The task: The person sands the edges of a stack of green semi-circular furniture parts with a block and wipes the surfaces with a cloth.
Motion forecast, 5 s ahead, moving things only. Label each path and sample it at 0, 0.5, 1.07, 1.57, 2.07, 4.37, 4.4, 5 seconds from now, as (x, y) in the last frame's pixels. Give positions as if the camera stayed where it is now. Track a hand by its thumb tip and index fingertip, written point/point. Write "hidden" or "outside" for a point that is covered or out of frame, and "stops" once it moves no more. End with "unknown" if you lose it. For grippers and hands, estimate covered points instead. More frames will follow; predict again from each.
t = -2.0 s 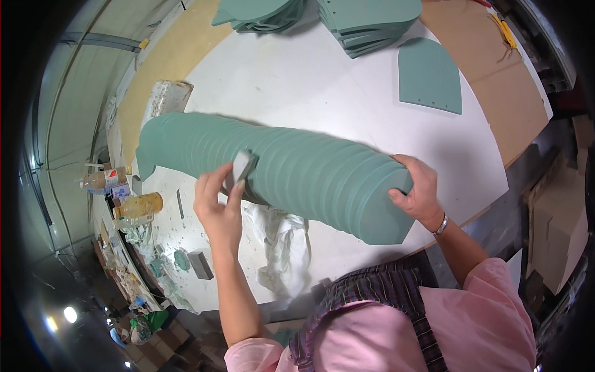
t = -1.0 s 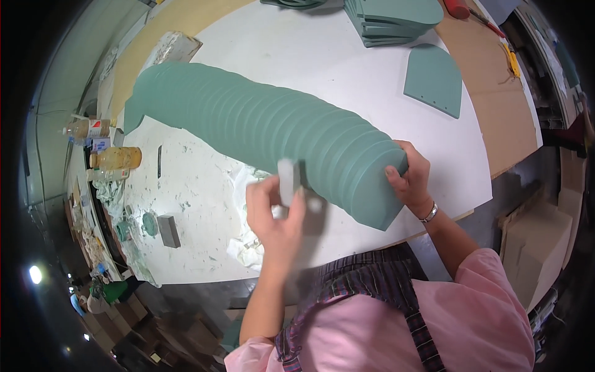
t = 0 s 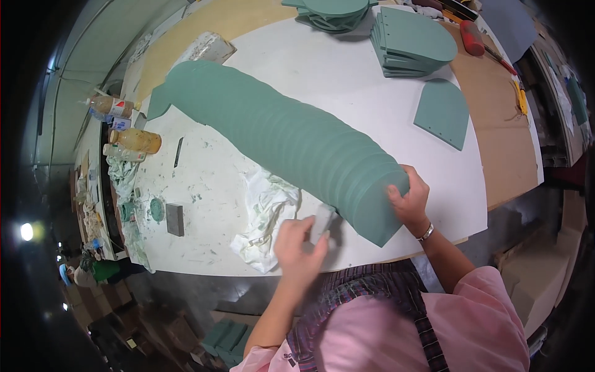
small grey sanding block: (323, 223) (251, 173) (247, 139) (252, 141) (236, 151) (156, 209) stops
left hand: (326, 233)/(315, 218) (259, 187)/(245, 171) (249, 160)/(243, 147) (252, 162)/(246, 147) (240, 165)/(230, 151) (192, 91)/(187, 92) (196, 85)/(191, 86) (190, 107)/(191, 107)
right hand: (387, 185)/(397, 169) (396, 185)/(403, 169) (399, 188)/(406, 171) (400, 190)/(406, 172) (402, 189)/(409, 173) (407, 192)/(415, 177) stops

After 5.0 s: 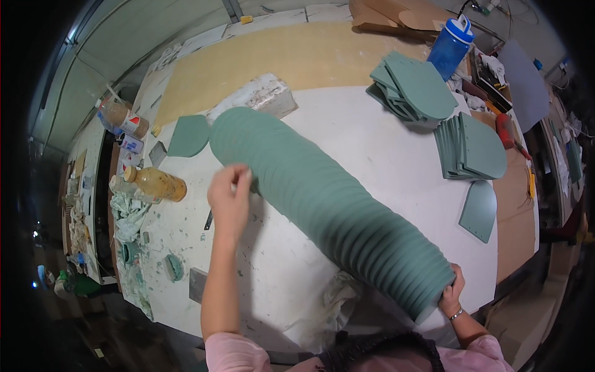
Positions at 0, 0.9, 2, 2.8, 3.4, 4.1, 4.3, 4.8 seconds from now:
white cloth: (327, 307) (394, 250) (381, 239) (379, 292) (372, 314) (389, 256) (384, 257) (380, 250)
left hand: (246, 174)/(245, 172) (412, 276)/(431, 260) (411, 240)/(423, 232) (394, 311)/(416, 298) (389, 325)/(396, 319) (415, 252)/(424, 247) (412, 252)/(425, 242) (414, 229)/(430, 216)
right hand: (448, 285)/(446, 266) (428, 271)/(440, 258) (417, 294)/(425, 250) (415, 292)/(423, 249) (420, 291)/(426, 249) (420, 288)/(428, 248) (420, 292)/(426, 251) (416, 293)/(424, 250)

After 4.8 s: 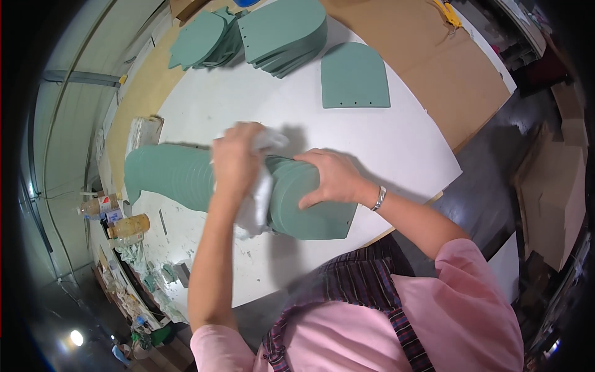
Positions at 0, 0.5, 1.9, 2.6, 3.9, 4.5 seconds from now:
white cloth: (255, 181) (241, 198) (248, 198) (237, 200) (228, 198) (247, 254)
left hand: (254, 149)/(261, 129) (252, 197)/(254, 184) (260, 191)/(255, 183) (247, 208)/(247, 190) (214, 145)/(205, 133) (245, 246)/(241, 231)
right hand: (302, 208)/(300, 158) (308, 209)/(302, 158) (308, 214)/(306, 168) (312, 215)/(307, 159) (308, 210)/(307, 162) (319, 206)/(314, 159)

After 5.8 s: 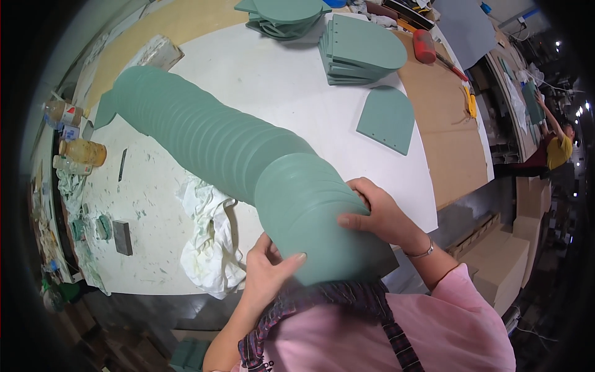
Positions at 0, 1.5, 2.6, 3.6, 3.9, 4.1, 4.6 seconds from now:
small grey sanding block: (104, 227) (104, 227) (104, 227) (104, 227) (104, 227) (106, 226) (263, 185)
long stack of green semi-circular panels: (279, 181) (274, 177) (253, 164) (233, 159) stops
left hand: (303, 256)/(290, 226) (301, 239)/(285, 211) (301, 233)/(276, 214) (116, 248)/(112, 246) (104, 235)/(100, 240) (104, 233)/(99, 235) (226, 212)/(250, 188)
right hand: (335, 222)/(342, 190) (330, 215)/(332, 175) (329, 205)/(321, 163) (325, 210)/(327, 158) (326, 211)/(327, 158) (330, 215)/(331, 161) (315, 214)/(326, 159)

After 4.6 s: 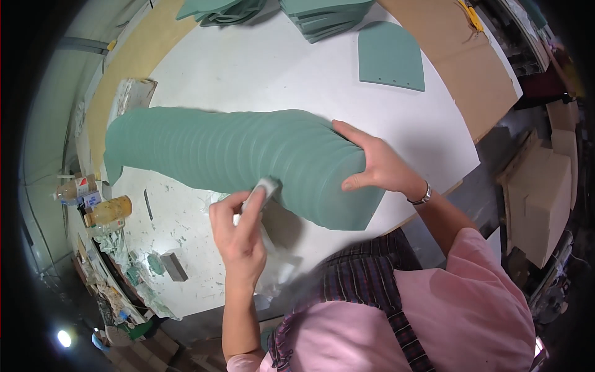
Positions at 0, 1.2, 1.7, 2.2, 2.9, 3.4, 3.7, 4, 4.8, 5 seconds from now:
small grey sanding block: (265, 191) (321, 226) (290, 215) (297, 194) (296, 162) (288, 189) (246, 194) (220, 189) (208, 170) (208, 159)
left hand: (250, 218)/(262, 188) (314, 238)/(300, 216) (263, 247)/(281, 206) (270, 223)/(285, 191) (265, 190)/(284, 161) (265, 211)/(276, 185) (240, 215)/(241, 189) (226, 205)/(221, 179) (224, 187)/(222, 159) (229, 180)/(227, 151)

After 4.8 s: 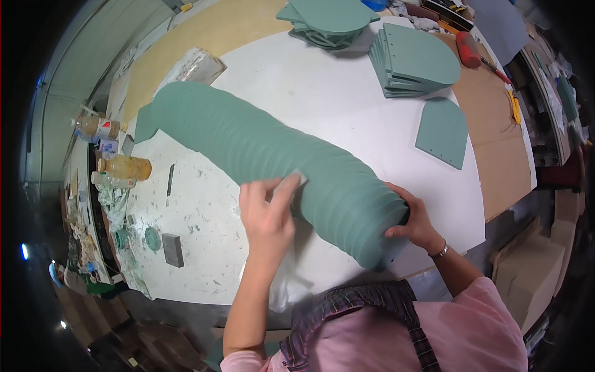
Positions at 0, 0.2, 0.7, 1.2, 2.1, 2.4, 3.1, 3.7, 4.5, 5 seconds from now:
small grey sanding block: (296, 180) (300, 171) (225, 182) (234, 157) (241, 209) (179, 207) (148, 236) stops
white cloth: (282, 274) (282, 274) (282, 274) (282, 274) (282, 274) (282, 274) (249, 242) (221, 172) (226, 158) (233, 162)
left hand: (278, 197)/(292, 172) (288, 193)/(301, 167) (236, 190)/(224, 176) (235, 176)/(234, 157) (246, 205)/(237, 191) (191, 210)/(183, 206) (258, 248)/(262, 234) (235, 169)/(235, 155) (246, 141)/(242, 131) (248, 147)/(242, 140)
right hand: (381, 236)/(385, 184) (385, 237)/(387, 184) (386, 237)/(388, 185) (388, 233)/(390, 184) (389, 225)/(388, 183) (401, 223)/(398, 184) (395, 231)/(396, 184) (394, 223)/(394, 176) (277, 166)/(284, 116) (278, 166)/(290, 116)

